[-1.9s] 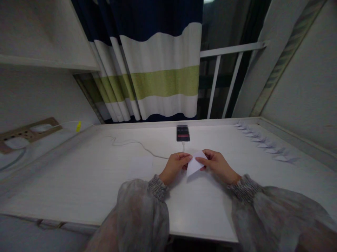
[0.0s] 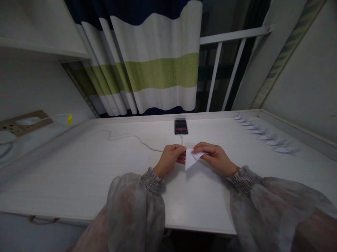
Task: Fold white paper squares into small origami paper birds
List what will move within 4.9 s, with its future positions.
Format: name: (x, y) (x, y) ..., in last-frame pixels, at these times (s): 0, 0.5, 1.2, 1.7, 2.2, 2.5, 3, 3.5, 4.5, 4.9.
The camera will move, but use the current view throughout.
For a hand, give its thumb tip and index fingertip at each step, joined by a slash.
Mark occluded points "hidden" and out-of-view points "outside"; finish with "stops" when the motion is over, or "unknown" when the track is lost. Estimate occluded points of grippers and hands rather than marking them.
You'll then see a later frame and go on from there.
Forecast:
left hand: (188, 148)/(187, 153) (190, 149)/(188, 152) (192, 151)/(190, 155) (192, 151)/(190, 155) (193, 153)/(191, 156) (193, 153)/(191, 156) (191, 150)/(188, 157) (191, 152)/(190, 154) (191, 151)/(188, 153) (189, 150)/(188, 152)
right hand: (198, 154)/(191, 155) (199, 156)/(189, 155) (192, 156)/(191, 157) (192, 156)/(192, 158) (191, 156)/(193, 158) (191, 156)/(192, 158) (191, 155)/(192, 159) (191, 155)/(190, 157) (194, 152)/(194, 159) (196, 152)/(197, 159)

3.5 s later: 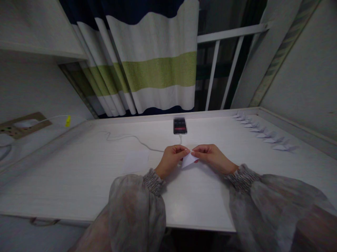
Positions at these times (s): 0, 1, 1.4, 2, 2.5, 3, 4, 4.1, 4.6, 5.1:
white origami paper, partly folded: (189, 158) (189, 156) (189, 156) (191, 162) (191, 161) (181, 149) (190, 152) (188, 151) (192, 148) (190, 146)
left hand: (191, 151)/(189, 153) (190, 150)/(188, 152) (188, 149)/(187, 151) (192, 154)/(191, 156) (191, 152)/(191, 155) (180, 144)/(179, 146) (189, 147)/(186, 148) (187, 145)/(184, 147) (191, 148)/(182, 142) (192, 151)/(181, 142)
right hand: (191, 154)/(190, 156) (194, 151)/(193, 158) (195, 151)/(196, 158) (191, 154)/(193, 159) (192, 153)/(195, 158) (202, 144)/(206, 150) (190, 149)/(192, 152) (191, 149)/(192, 151) (190, 147)/(196, 151) (192, 145)/(196, 152)

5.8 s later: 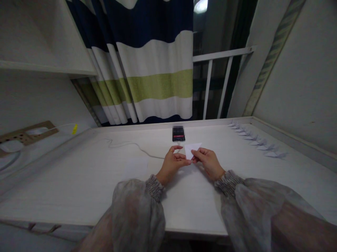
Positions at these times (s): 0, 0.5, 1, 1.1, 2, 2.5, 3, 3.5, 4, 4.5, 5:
white origami paper, partly folded: (190, 150) (190, 156) (189, 157) (189, 157) (187, 158) (187, 159) (187, 159) (186, 157) (187, 159) (186, 159) (185, 161)
left hand: (192, 162)/(181, 149) (187, 156)/(182, 147) (190, 158)/(185, 157) (190, 159)/(185, 160) (186, 153)/(184, 155) (188, 155)/(180, 151) (186, 155)/(180, 149) (186, 155)/(182, 151) (186, 154)/(181, 149) (185, 155)/(179, 147) (184, 160)/(181, 150)
right hand: (191, 151)/(195, 157) (190, 156)/(196, 161) (189, 161)/(193, 165) (188, 163)/(192, 167) (186, 161)/(189, 160) (186, 161)/(189, 160) (187, 159)/(189, 160) (186, 159)/(189, 158) (185, 163)/(189, 159) stops

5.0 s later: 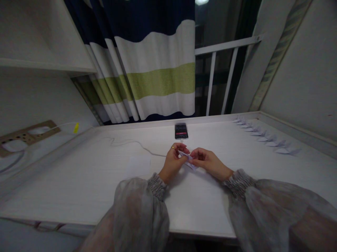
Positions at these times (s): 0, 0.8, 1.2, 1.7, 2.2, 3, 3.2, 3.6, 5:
white origami paper, partly folded: (189, 159) (192, 158) (194, 158) (198, 162) (196, 159) (193, 161) (193, 161) (194, 162) (186, 158)
left hand: (187, 158)/(185, 147) (198, 162)/(197, 155) (188, 148)/(191, 152) (193, 155)/(192, 155) (191, 152)/(191, 153) (192, 155)/(191, 154) (193, 156)/(191, 154) (193, 155)/(186, 148) (184, 152)/(173, 148)
right hand: (188, 162)/(192, 158) (195, 160)/(190, 157) (199, 159)/(189, 153) (195, 156)/(191, 154) (196, 155)/(193, 151) (192, 155)/(192, 156) (192, 154)/(193, 156) (193, 154)/(194, 156) (197, 150)/(201, 155)

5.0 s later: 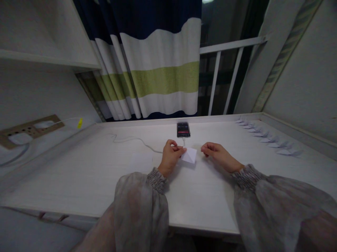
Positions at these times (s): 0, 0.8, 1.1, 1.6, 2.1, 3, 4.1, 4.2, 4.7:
white origami paper, partly folded: (189, 155) (197, 158) (199, 163) (202, 161) (200, 164) (196, 160) (195, 160) (195, 160) (197, 165)
left hand: (187, 149)/(176, 145) (196, 155)/(187, 148) (198, 159)/(189, 150) (200, 160)/(191, 152) (201, 159)/(195, 158) (194, 152)/(191, 155) (194, 158)/(191, 154) (196, 159)/(191, 154) (196, 164)/(193, 161)
right hand: (200, 148)/(203, 153) (195, 154)/(200, 155) (194, 153)/(196, 156) (199, 149)/(201, 153) (195, 153)/(195, 156) (196, 155)/(197, 159) (196, 160)/(198, 151) (197, 160)/(199, 152) (199, 164)/(199, 157)

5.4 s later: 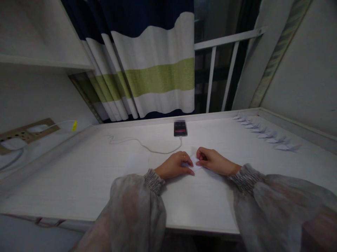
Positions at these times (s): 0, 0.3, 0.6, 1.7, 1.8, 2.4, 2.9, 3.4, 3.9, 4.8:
left hand: (195, 176)/(194, 168) (195, 168)/(192, 168) (193, 166)/(191, 167) (191, 164)/(191, 165) stops
right hand: (197, 164)/(199, 160) (197, 164)/(198, 165) (201, 165)/(200, 169) (201, 166)/(200, 168) (202, 166)/(200, 168) (206, 166)/(204, 169) (197, 164)/(202, 166) stops

